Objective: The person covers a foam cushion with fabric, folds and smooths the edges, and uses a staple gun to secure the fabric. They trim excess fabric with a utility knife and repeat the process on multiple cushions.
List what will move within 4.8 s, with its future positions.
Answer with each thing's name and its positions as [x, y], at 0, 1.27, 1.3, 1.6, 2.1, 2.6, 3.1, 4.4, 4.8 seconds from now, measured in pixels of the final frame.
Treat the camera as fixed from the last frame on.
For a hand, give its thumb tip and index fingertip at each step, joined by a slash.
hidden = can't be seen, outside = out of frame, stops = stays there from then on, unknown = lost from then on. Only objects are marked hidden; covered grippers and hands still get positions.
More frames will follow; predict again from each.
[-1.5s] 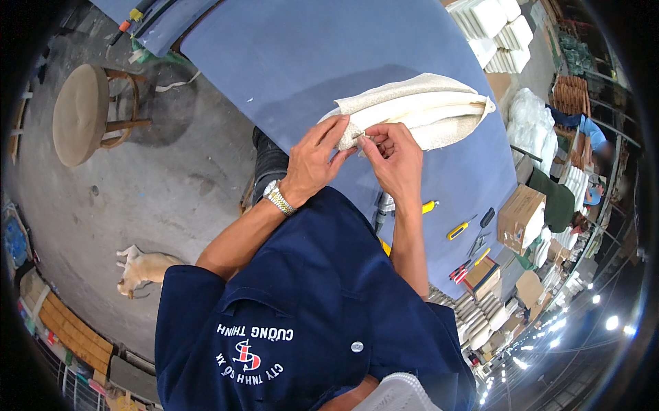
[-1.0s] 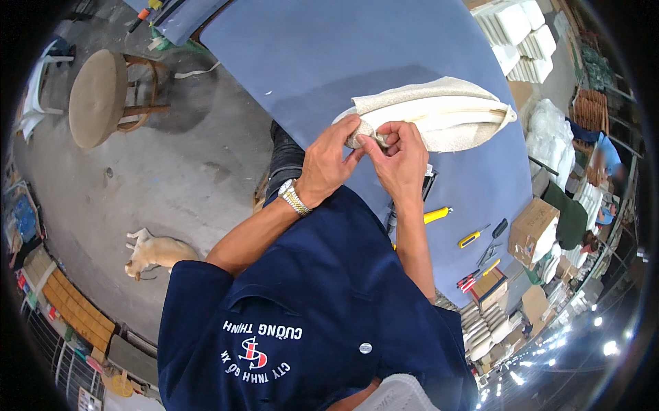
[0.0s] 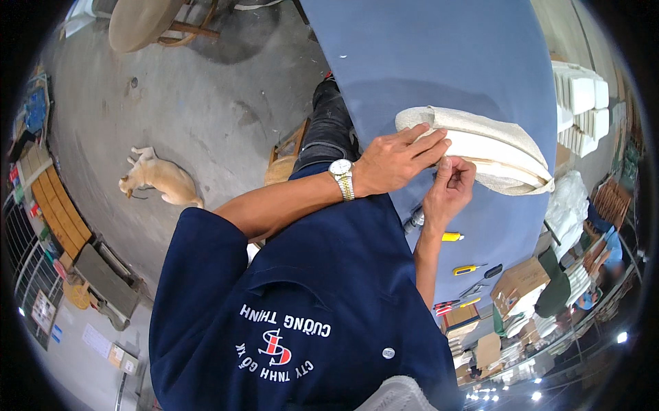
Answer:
cream fabric-covered foam cushion: [479, 149] [482, 139] [482, 140] [484, 140] [484, 141] [476, 144] [476, 145] [522, 129] [537, 188]
silver pneumatic staple gun: [417, 218] [417, 218] [441, 199] [443, 193] [441, 186] [432, 184] [425, 184] [448, 239] [460, 238]
left hand: [429, 163]/[444, 140] [436, 137]/[456, 121] [436, 137]/[456, 121] [434, 137]/[453, 123] [424, 138]/[450, 122] [420, 143]/[446, 128] [417, 143]/[440, 119] [553, 217]/[568, 190] [540, 292]/[556, 288]
right hand: [443, 159]/[444, 162] [455, 197]/[471, 195] [448, 203]/[466, 202] [437, 201]/[456, 199] [434, 192]/[449, 181] [435, 188]/[446, 176] [416, 189]/[432, 175] [451, 251]/[463, 254] [456, 267]/[464, 262]

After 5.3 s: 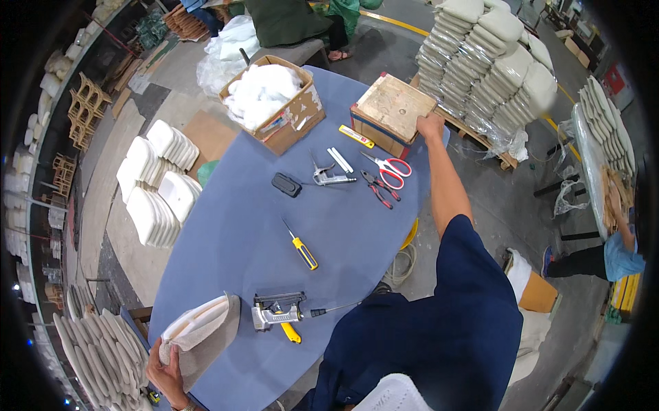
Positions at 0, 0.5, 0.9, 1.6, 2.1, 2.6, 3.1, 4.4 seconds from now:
cream fabric-covered foam cushion: [201, 334] [198, 332] [202, 330] [219, 339] [254, 345] [295, 326] stops
wooden toolbox lid: [395, 105] [392, 87] [414, 108] hidden hidden [411, 88] stops
dark smartphone: hidden hidden hidden hidden hidden [332, 265] [325, 264] [327, 209]
left hand: [172, 348]/[157, 341] [162, 333]/[151, 328] [173, 346]/[161, 342] [187, 362]/[178, 359] [258, 369]/[240, 359] outside/[205, 377] unknown
right hand: [420, 118]/[426, 117] [414, 80]/[413, 76] [346, 103]/[346, 95] [302, 169]/[302, 164] [342, 205]/[337, 211] [327, 259]/[323, 268] [321, 234]/[310, 246] [330, 191]/[312, 208]

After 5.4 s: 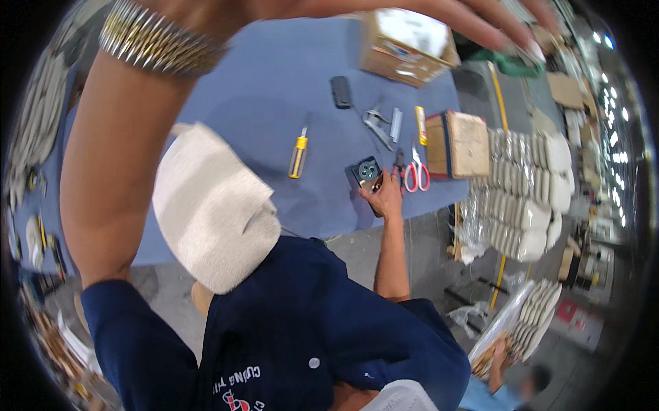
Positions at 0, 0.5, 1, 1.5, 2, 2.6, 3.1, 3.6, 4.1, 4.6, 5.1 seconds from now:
cream fabric-covered foam cushion: [214, 206] [204, 188] [186, 177] [116, 164] [115, 180] [114, 172] [97, 167] [93, 174] [95, 174] [108, 170] [99, 210]
silver pneumatic staple gun: [228, 183] [228, 183] [228, 183] [228, 183] [228, 183] [228, 183] [228, 183] [228, 183] [228, 183] [228, 183] [197, 190]
wooden toolbox lid: [468, 145] [468, 145] [488, 143] [526, 119] [522, 82] [522, 82] [522, 82] [522, 82] [501, 85] [496, 153] [496, 153]
dark smartphone: [369, 177] [477, 188] [498, 186] [500, 150] hidden hidden hidden hidden hidden hidden hidden
left hand: outside [319, 228]/[318, 203] [264, 221]/[287, 194] [82, 138]/[68, 99] [52, 188]/[40, 188] [48, 224]/[37, 221] [32, 189]/[26, 177] unknown
right hand: [364, 191]/[386, 171] [477, 185]/[484, 182] [501, 183]/[497, 172] [503, 167]/[502, 143] [477, 158]/[485, 147] [514, 143]/[513, 139] unknown

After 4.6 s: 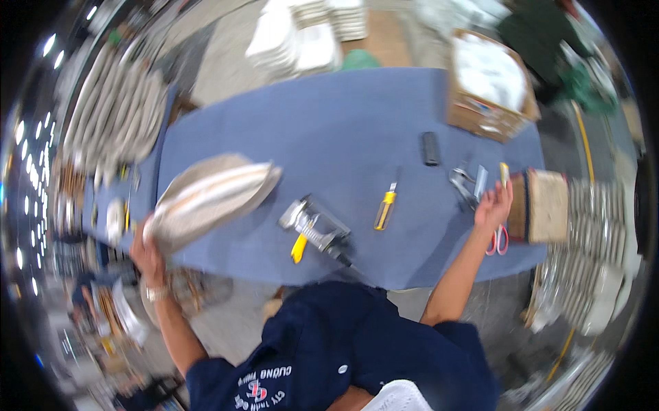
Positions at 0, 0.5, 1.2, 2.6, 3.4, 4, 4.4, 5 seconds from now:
cream fabric-covered foam cushion: [211, 200] [136, 254] [153, 255] [179, 255] [164, 261] [164, 258] [158, 255] [145, 244]
silver pneumatic staple gun: [314, 226] [296, 226] [307, 217] stops
left hand: [147, 235]/[145, 219] [105, 268]/[119, 253] [110, 263]/[122, 262] [158, 259]/[156, 252] [157, 254]/[162, 251] [159, 255]/[169, 253] [160, 262]/[169, 258] [148, 263]/[147, 253]
right hand: [502, 188]/[505, 181] [260, 261]/[261, 245] [198, 222]/[201, 222] [206, 255]/[215, 248] [165, 284]/[171, 284] [164, 273]/[171, 281] [153, 269]/[161, 276] [148, 255]/[153, 260]

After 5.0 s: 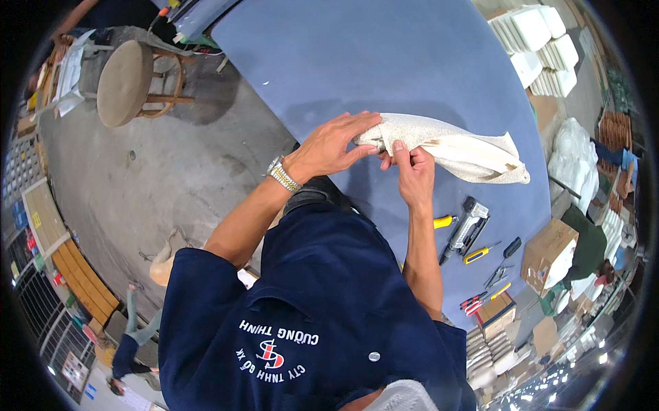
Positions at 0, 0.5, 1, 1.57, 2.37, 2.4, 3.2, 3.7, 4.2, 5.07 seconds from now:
cream fabric-covered foam cushion: [443, 147] [484, 124] [462, 110] [493, 138] [485, 139] [487, 141] [502, 160] [503, 166] [495, 154] [512, 160]
silver pneumatic staple gun: [467, 226] [467, 226] [467, 226] [467, 226] [467, 226] [467, 226] [494, 238] [452, 212] [438, 218] [430, 179]
left hand: [374, 150]/[378, 119] [407, 124]/[420, 101] [389, 117]/[410, 99] [423, 135]/[427, 103] [443, 126]/[443, 104] [444, 125]/[444, 104] [464, 166]/[473, 138] [456, 171]/[479, 143] [444, 167]/[473, 139] [453, 148]/[481, 128]
right hand: [395, 141]/[383, 150] [429, 121]/[416, 124] [418, 103]/[400, 123] [440, 131]/[426, 142] [457, 153]/[456, 151] [467, 163]/[468, 161] [490, 228]/[500, 220] [465, 203]/[468, 197] [449, 203]/[456, 191] [454, 182]/[463, 171]

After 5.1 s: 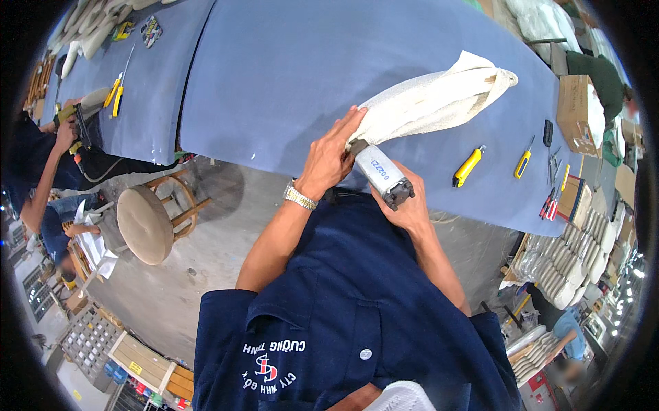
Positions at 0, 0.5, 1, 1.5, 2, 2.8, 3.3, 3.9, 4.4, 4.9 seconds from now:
cream fabric-covered foam cushion: [432, 103] [427, 96] [444, 107] [461, 165] [396, 196] [359, 134] [348, 129] [355, 110] [357, 92] [355, 98]
silver pneumatic staple gun: [382, 175] [375, 167] [421, 157] [432, 167] stops
left hand: [358, 149]/[365, 107] [352, 145]/[354, 105] [377, 155]/[370, 116] [393, 222]/[394, 172] [320, 260]/[316, 221] [388, 123]/[384, 79] [377, 134]/[390, 91] [378, 122]/[384, 80] [371, 114]/[391, 75] [383, 108]/[385, 83]
right hand: [375, 187]/[377, 168] [369, 179]/[374, 160] [421, 178]/[437, 160] [530, 143]/[546, 131] [496, 155]/[508, 135] [409, 106]/[414, 94] [391, 111]/[404, 121] [410, 96]/[399, 107] [401, 88]/[403, 89] [404, 92]/[401, 85]

